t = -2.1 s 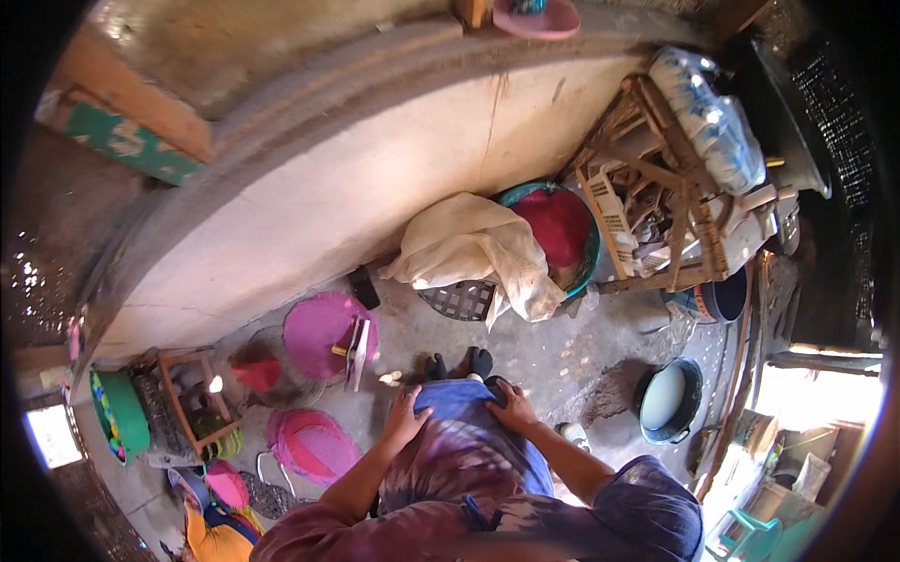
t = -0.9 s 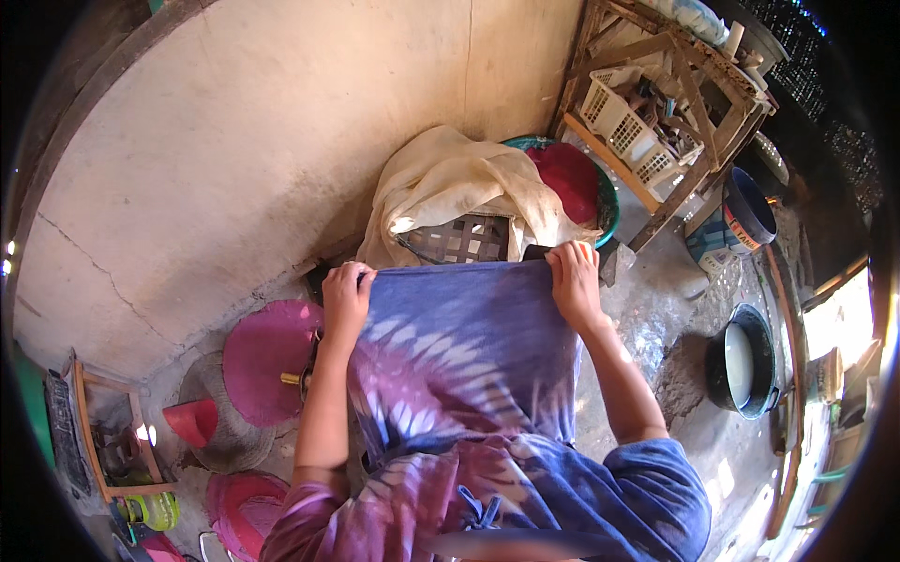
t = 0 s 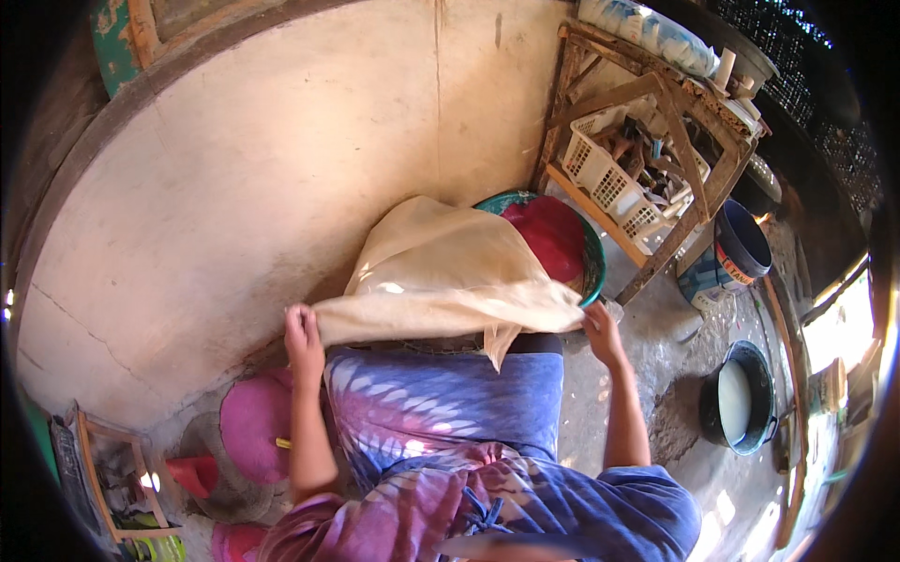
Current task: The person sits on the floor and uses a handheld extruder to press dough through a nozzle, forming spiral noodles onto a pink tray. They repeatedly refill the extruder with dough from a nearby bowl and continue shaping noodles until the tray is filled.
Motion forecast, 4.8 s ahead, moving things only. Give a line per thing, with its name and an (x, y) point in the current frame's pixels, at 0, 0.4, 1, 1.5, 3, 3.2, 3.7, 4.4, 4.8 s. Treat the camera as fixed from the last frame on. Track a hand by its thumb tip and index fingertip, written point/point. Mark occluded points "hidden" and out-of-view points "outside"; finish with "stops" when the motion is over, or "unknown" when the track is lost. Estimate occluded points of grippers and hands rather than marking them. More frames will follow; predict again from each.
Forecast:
cream cloth: (450, 274) (452, 351) (460, 337) (454, 343) (467, 404) stops
round woven bamboo tray: (435, 321) (435, 321) (435, 321) (435, 321) (418, 290) (413, 300) (415, 315) stops
teal dough basin: (546, 247) (546, 247) (546, 247) (546, 247) (532, 258) (534, 262) stops
left hand: (312, 314)/(311, 313) (360, 450)/(359, 450) (365, 263)/(367, 266) (348, 261)/(348, 267) (346, 308)/(350, 311) (346, 329)/(348, 329) (338, 334)/(341, 335) (315, 374)/(311, 374) (317, 378)/(312, 382)
right hand: (583, 318)/(584, 311) (600, 409)/(597, 407) (524, 270)/(524, 271) (536, 256)/(537, 256) (577, 302)/(575, 305) (575, 310)/(573, 316) (606, 323)/(606, 323) (546, 260)/(544, 248) (549, 255)/(537, 233)

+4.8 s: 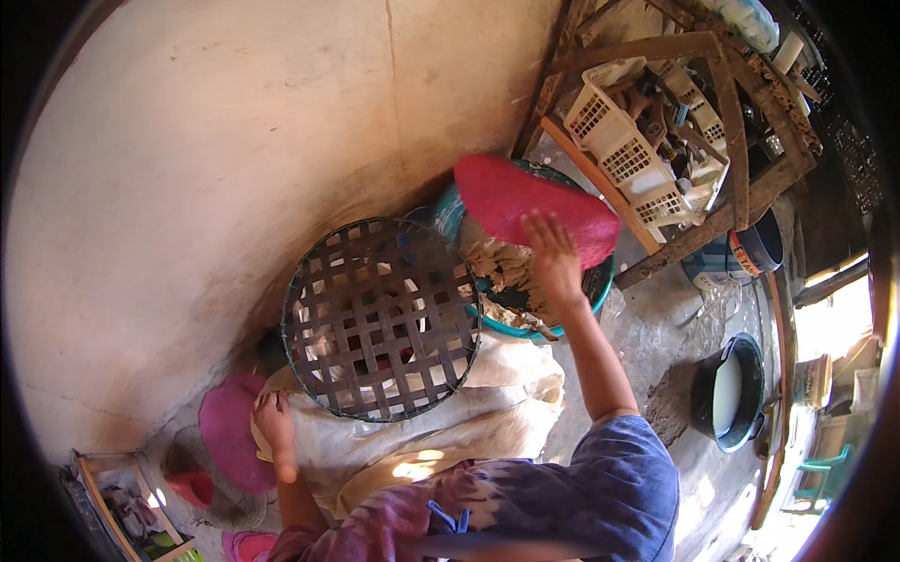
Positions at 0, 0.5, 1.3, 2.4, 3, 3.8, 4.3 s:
dark red round cover: (534, 207) (531, 216) (525, 223) stops
extruder barrel with dark handles and brass nozzle: hidden hidden hidden (289, 456) (206, 474) (452, 369) (465, 392)
wooden extruder plunger: hidden hidden hidden (303, 475) (206, 483) (523, 323) (539, 331)
round pink mat: (232, 433) (232, 433) (232, 433) (232, 433) (232, 433) (252, 432) (225, 329)
dough-covered spatula: (523, 320) (523, 320) (513, 314) (526, 293) (450, 384) hidden hidden
left hand: (282, 393)/(279, 396) (281, 390)/(276, 395) (280, 386)/(275, 390) (283, 448)/(275, 445) (203, 480)/(181, 464) (280, 439)/(275, 435) (272, 374)/(271, 361)
right hand: (544, 241)/(531, 214) (503, 264)/(508, 238) (530, 342)/(537, 328) (544, 296)/(541, 287) (394, 460)/(362, 395) (515, 448)/(513, 404) (524, 452)/(515, 406)

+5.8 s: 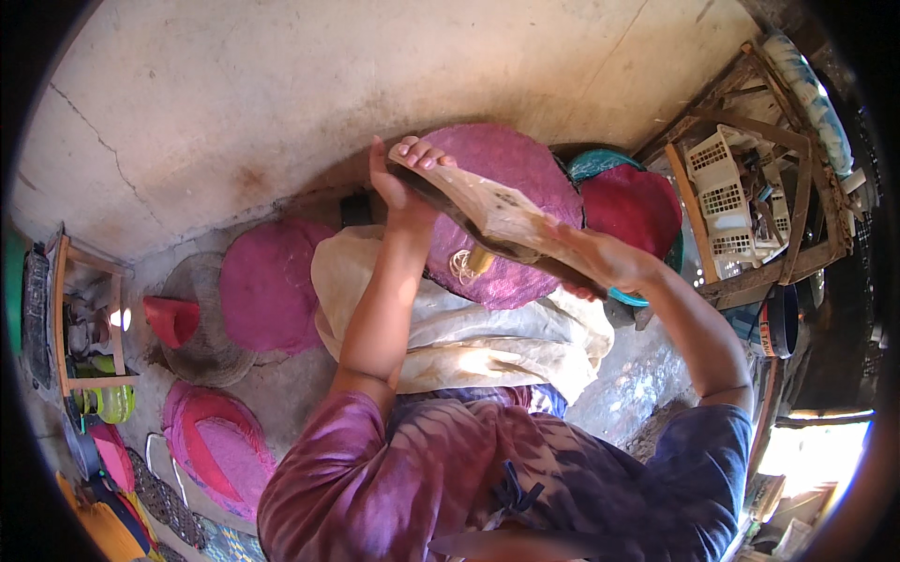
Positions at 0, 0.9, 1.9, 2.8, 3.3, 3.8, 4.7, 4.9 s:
extruder barrel with dark handles and brass nozzle: (489, 242) (504, 246) (530, 238) (549, 262) (528, 234) (524, 299) (512, 162) (558, 144)
wooden extruder plunger: (503, 216) (512, 217) (539, 210) (559, 238) (539, 209) (524, 279) (704, 235) (651, 197)
left hand: (375, 134)/(399, 154) (390, 148)/(401, 172) (436, 133)/(457, 160) (457, 146)/(469, 175) (410, 92)/(428, 134) (547, 316)/(563, 279) (538, 205)/(540, 194) (575, 144)/(576, 131)
right hand: (549, 215)/(549, 273) (544, 227)/(500, 251) (582, 226)/(589, 277) (617, 232)/(561, 252) (548, 260)/(536, 234) (604, 291)/(583, 247) (755, 192)/(756, 180) (724, 214)/(717, 205)

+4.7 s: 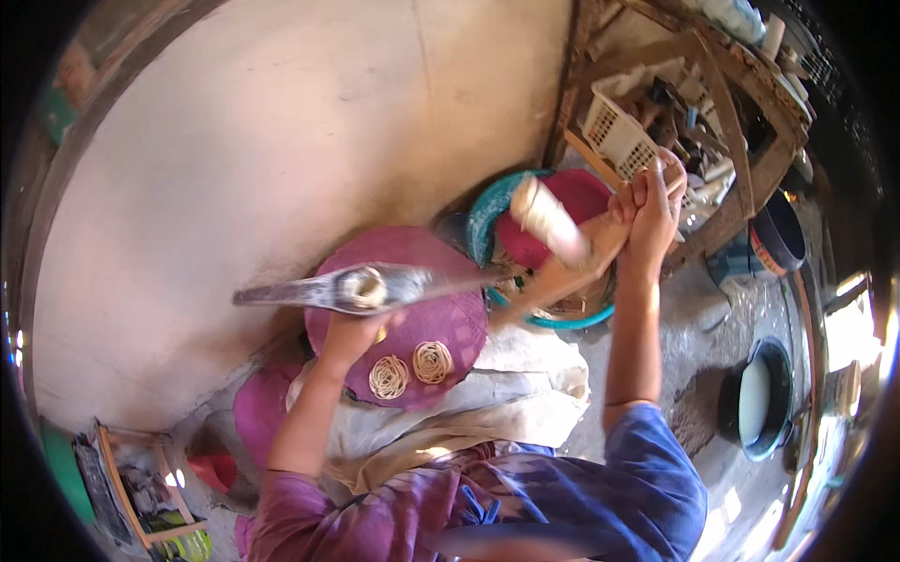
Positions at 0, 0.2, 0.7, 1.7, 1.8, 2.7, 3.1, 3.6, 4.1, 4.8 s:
extruder barrel with dark handles and brass nozzle: (363, 288) (379, 261) (284, 211) (428, 282) (429, 281) (324, 268) (357, 274) (341, 238) (295, 231) (374, 337)
wooden extruder plunger: (584, 260) (529, 231) (359, 216) (322, 290) (318, 291) (246, 335) (262, 321) (279, 295) (332, 255) (529, 312)
dough-covered spatula: hidden hidden (541, 313) (514, 290) (508, 284) (416, 252) (399, 297) (411, 242) (544, 292) hidden
left hand: (404, 313)/(404, 300) (393, 251)/(398, 230) (317, 215)/(305, 193) (429, 282)/(408, 269) (429, 283)/(407, 270) (351, 274)/(322, 257) (357, 267)/(338, 257) (356, 239)/(342, 222) (322, 227)/(310, 214) (397, 341)/(385, 314)
right hand: (632, 165)/(629, 148) (626, 197)/(615, 190) (560, 307)/(563, 306) (575, 295)/(569, 282) (564, 291)/(559, 275) (521, 287)/(495, 246) (480, 304)/(444, 275) (468, 295)/(453, 263) (564, 292)/(566, 279) (546, 332)/(500, 307)

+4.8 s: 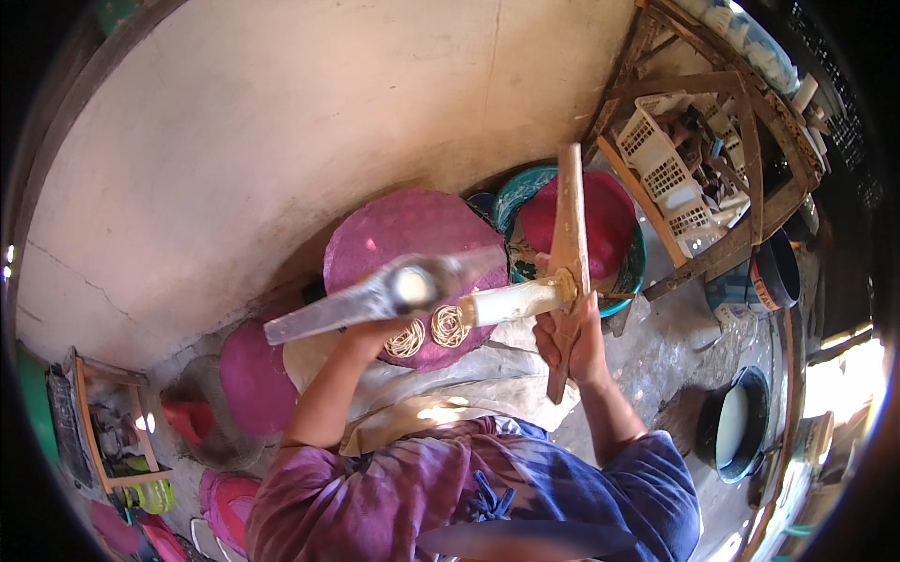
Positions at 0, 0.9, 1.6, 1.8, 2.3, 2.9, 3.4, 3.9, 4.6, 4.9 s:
extruder barrel with dark handles and brass nozzle: (408, 287) (474, 345) (485, 265) (492, 254) (506, 273) (487, 261) (488, 229) (489, 232) (492, 217) (438, 252)
wooden extruder plunger: (567, 281) (550, 263) (506, 239) (508, 229) (525, 247) (495, 230) (498, 205) (504, 208) (499, 188) (412, 201)
left hand: (432, 293)/(422, 265) (316, 168)/(433, 115) (398, 178)/(420, 174) (392, 172)/(419, 166) (415, 179)/(431, 178) (372, 168)/(384, 167) (390, 149)/(421, 145) (391, 146)/(417, 148) (374, 154)/(389, 154) (236, 182)/(257, 187)
right hand: (586, 298)/(535, 276) (635, 321)/(533, 383) (548, 257)/(542, 296) (550, 252)/(550, 290) (581, 239)/(538, 274) (528, 257)/(504, 260) (533, 207)/(523, 244) (538, 207)/(541, 258) (513, 238)/(494, 240) (514, 232)/(509, 219)

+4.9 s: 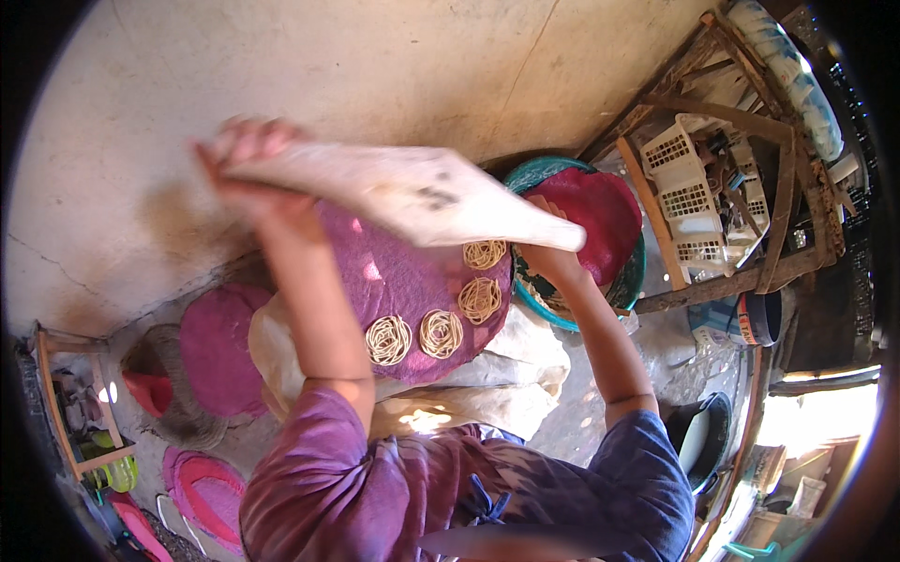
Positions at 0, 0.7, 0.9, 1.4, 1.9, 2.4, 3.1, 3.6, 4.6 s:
extruder barrel with dark handles and brass nozzle: (441, 254) (244, 376) (256, 380) (259, 394) (367, 307) (412, 274) (433, 272) (427, 246) (449, 219)
wooden extruder plunger: (422, 194) (273, 406) (285, 415) (294, 428) (405, 285) (422, 243) (451, 247) (430, 215) (457, 192)
left hand: (193, 149)/(218, 161) (75, 420)/(130, 458) (71, 408)/(131, 461) (72, 407)/(140, 467) (202, 182)/(263, 192) (287, 176)/(316, 177) (312, 165)/(334, 175) (286, 181)/(299, 187) (318, 131)/(358, 131)
right hand: (522, 231)/(518, 215) (520, 243)/(508, 234) (525, 260)/(509, 245) (514, 244)/(499, 232) (478, 303)/(452, 319) (469, 252)/(476, 296) (513, 232)/(475, 279) (455, 255)/(436, 271) (503, 202)/(514, 254)

